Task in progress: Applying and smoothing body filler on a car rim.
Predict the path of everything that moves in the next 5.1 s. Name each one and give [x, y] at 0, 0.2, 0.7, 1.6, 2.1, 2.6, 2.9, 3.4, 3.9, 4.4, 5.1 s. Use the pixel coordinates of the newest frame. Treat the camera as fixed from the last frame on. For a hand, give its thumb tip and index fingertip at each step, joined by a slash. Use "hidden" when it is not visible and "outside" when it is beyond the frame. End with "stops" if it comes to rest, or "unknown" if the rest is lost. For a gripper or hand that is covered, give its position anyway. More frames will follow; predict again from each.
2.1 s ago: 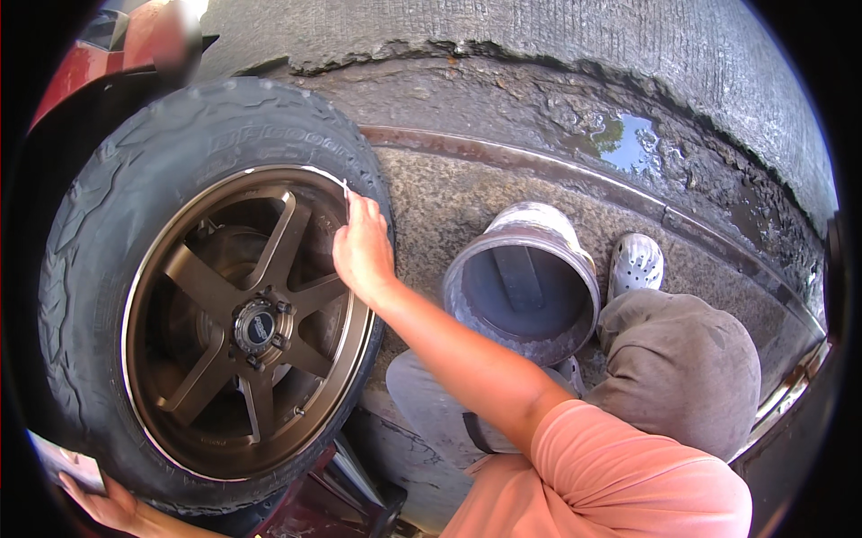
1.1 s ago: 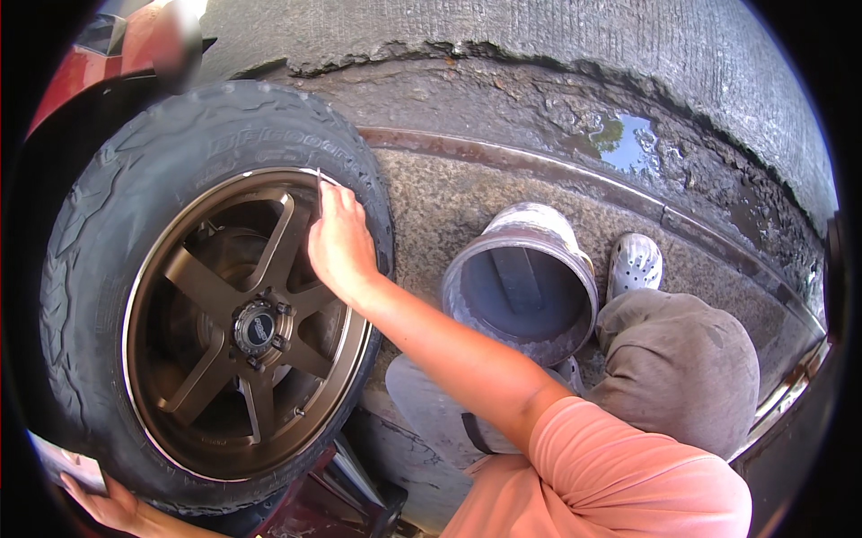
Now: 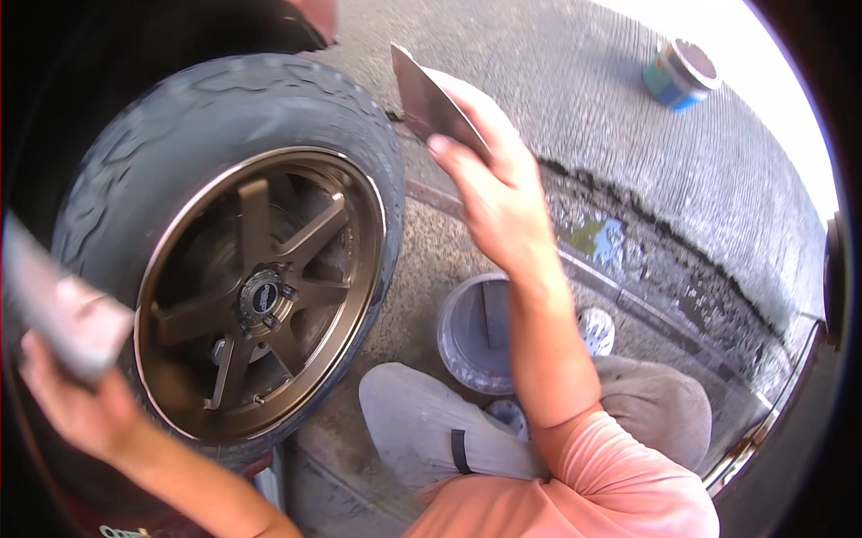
metal filler spreader plate: [65, 299] [284, 230] [215, 274] [35, 393] [269, 348] hidden [48, 371] [37, 393] stops
metal filler spreader plate: [436, 105] [390, 252] [428, 218] [405, 232] [389, 288] [402, 201] [390, 193] [384, 191] [391, 207] [396, 232] [393, 260]
left hand: [48, 339]/[39, 304] [257, 251]/[249, 219] [194, 338]/[172, 300] unknown
right hand: [446, 149]/[431, 89] [428, 280]/[347, 233] [469, 242]/[444, 210] [405, 207]/[405, 198] [367, 265]/[362, 244] [414, 191]/[419, 178] [407, 193]/[412, 179] [400, 193]/[402, 180] [406, 211]/[407, 203] [406, 232]/[411, 216] [402, 244]/[407, 230]

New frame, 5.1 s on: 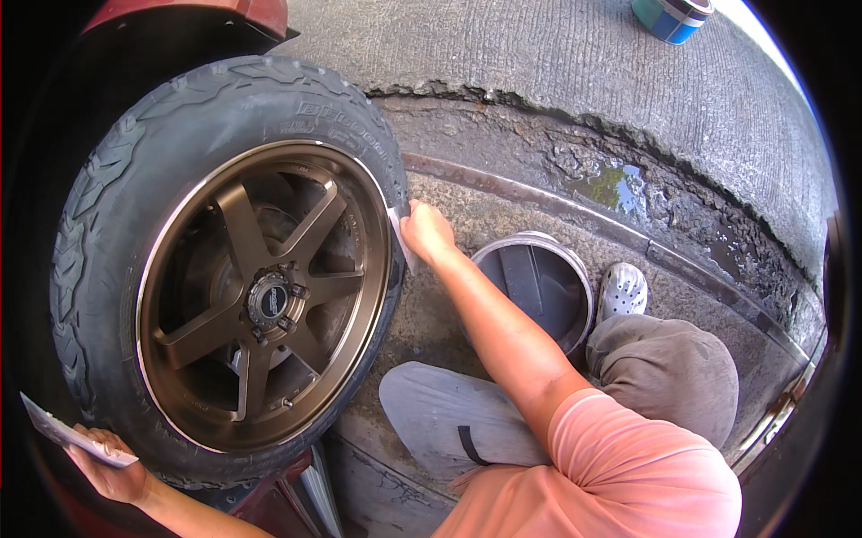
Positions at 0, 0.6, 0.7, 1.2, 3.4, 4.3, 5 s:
metal filler spreader plate: [73, 434] [196, 396] [288, 347] [302, 348] [68, 449] [64, 455] [64, 455]
metal filler spreader plate: [401, 238] [413, 210] [413, 247] [435, 237] [345, 172] [324, 178] [326, 181]
left hand: [75, 452]/[73, 422] [187, 428]/[159, 384] [273, 372]/[253, 333] [288, 363]/[283, 321] [76, 462]/[71, 440] stops
right hand: [408, 219]/[412, 204] [406, 199]/[402, 180] [395, 225]/[390, 199] [425, 220]/[423, 193] [344, 190]/[351, 182] [309, 193]/[333, 172] [308, 197]/[334, 174]

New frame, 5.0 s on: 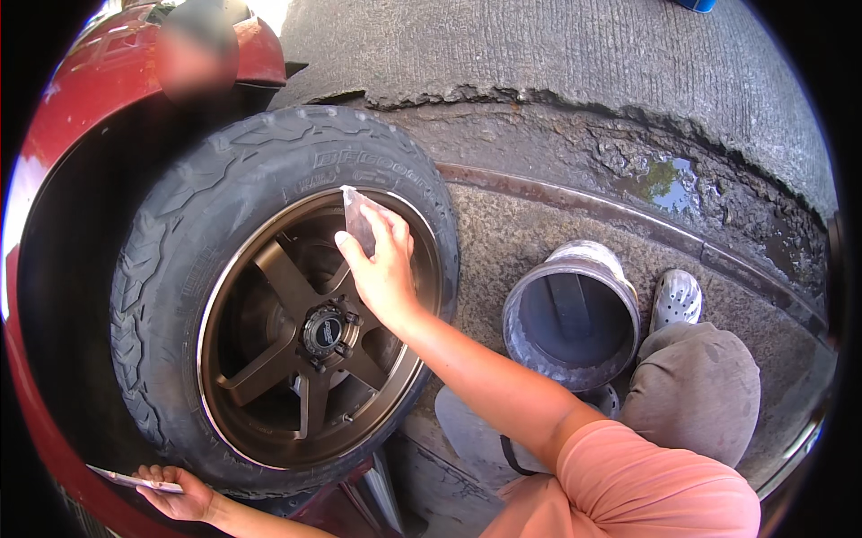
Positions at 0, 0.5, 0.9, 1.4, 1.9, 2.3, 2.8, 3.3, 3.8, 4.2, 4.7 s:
metal filler spreader plate: [360, 221] [360, 222] [362, 222] [355, 222] [358, 223] [355, 224] [358, 233] [358, 221] [357, 232] [410, 160] [373, 193]
right hand: [343, 241]/[368, 211] [341, 244]/[368, 212] [338, 246]/[366, 211] [330, 247]/[358, 212] [332, 245]/[361, 213] [328, 248]/[357, 215] [332, 258]/[360, 225] [337, 242]/[365, 213] [339, 253]/[365, 221] [420, 174]/[418, 140] [397, 193]/[391, 170]

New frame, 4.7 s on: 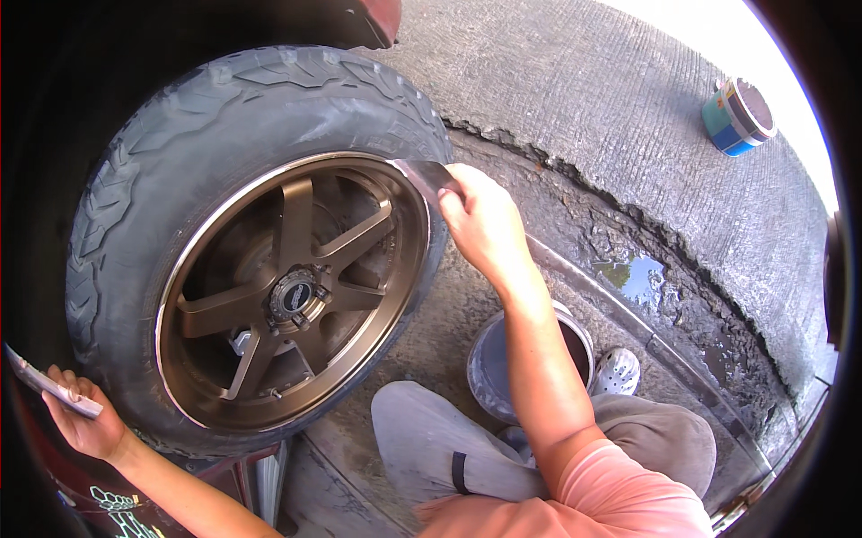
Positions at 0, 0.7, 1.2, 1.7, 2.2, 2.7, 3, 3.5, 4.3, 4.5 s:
metal filler spreader plate: [50, 385] [56, 391] [55, 370] [340, 384] [347, 331] [404, 351] [320, 333] [338, 361] [299, 365] [286, 370]
metal filler spreader plate: [426, 182] [423, 181] [465, 221] [432, 356] [376, 380] [451, 296] [434, 374] [476, 299] [418, 350] [422, 352]
left hand: [51, 395]/[43, 360] [51, 396]/[43, 364] [59, 401]/[52, 361] [322, 392]/[334, 342] [335, 347]/[343, 314] [387, 364]/[383, 335] [326, 361]/[323, 335] [321, 374]/[319, 336] [298, 395]/[280, 358] [291, 405]/[268, 364]
right hand: [449, 191]/[449, 170] [446, 193]/[443, 177] [481, 214]/[481, 186] [422, 344]/[420, 303] [467, 414]/[374, 404] [509, 343]/[440, 328] [485, 407]/[428, 403] [523, 341]/[468, 316] [466, 410]/[392, 396] [463, 419]/[395, 402]

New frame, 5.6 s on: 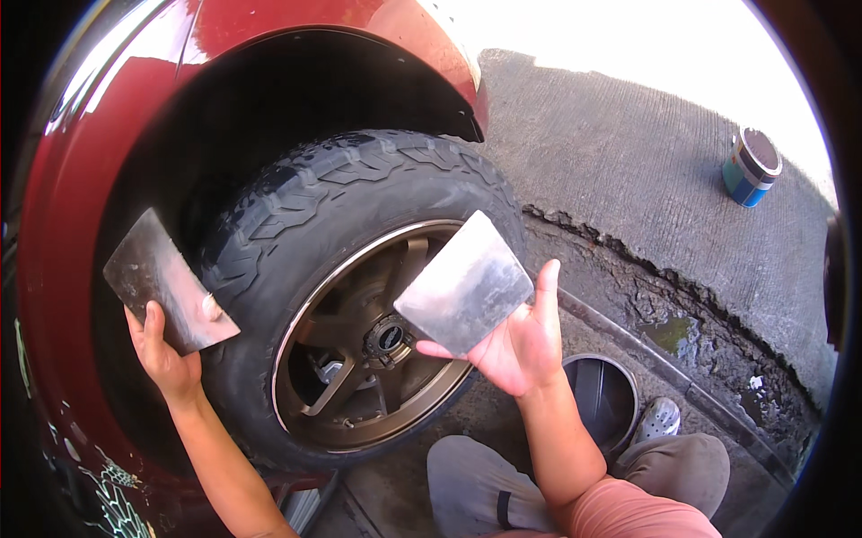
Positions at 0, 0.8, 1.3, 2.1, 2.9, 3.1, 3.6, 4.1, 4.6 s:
metal filler spreader plate: [164, 282] [157, 286] [156, 286] [154, 287] [115, 281] [116, 286] [128, 286] [129, 287] [145, 290]
metal filler spreader plate: [465, 285] [429, 264] [430, 268] [440, 265] [431, 281] [442, 269] [433, 256] [432, 261] [450, 271]
right hand: [543, 262]/[466, 252] [403, 293]/[429, 253] [405, 294]/[429, 257] [409, 289]/[434, 253] [420, 300]/[458, 258] [439, 293]/[461, 247] [411, 286]/[429, 250] [402, 294]/[418, 257] [442, 297]/[456, 261]

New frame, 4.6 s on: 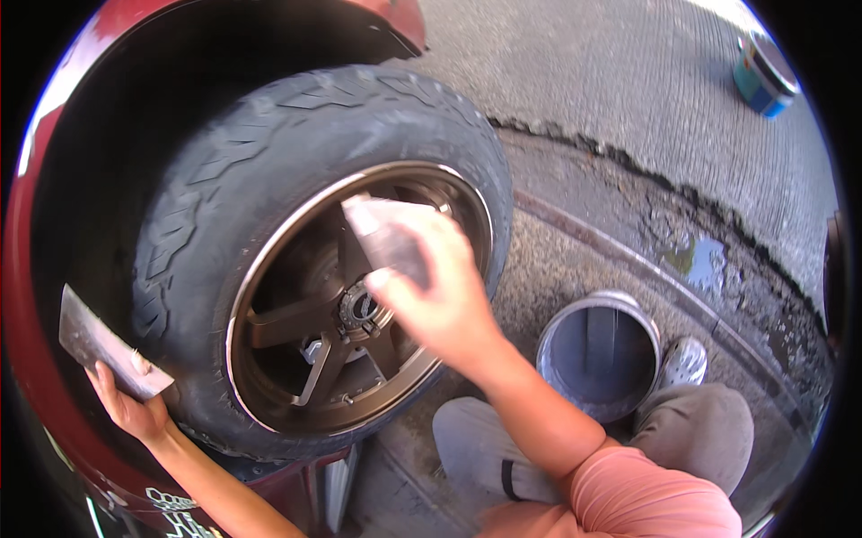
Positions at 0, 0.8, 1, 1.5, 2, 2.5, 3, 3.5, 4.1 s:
metal filler spreader plate: [108, 346] [115, 343] [115, 343] [115, 342] [114, 341] [141, 374] [156, 366] outside hidden
metal filler spreader plate: [389, 237] [459, 188] [441, 200] [423, 203] [406, 224] [595, 128] [768, 294] hidden hidden
right hand: [383, 275]/[398, 220] [453, 224]/[441, 219] [417, 231]/[406, 232] [399, 232]/[384, 234] [391, 262]/[374, 258] [578, 172]/[567, 147] [796, 394]/[800, 359] unknown

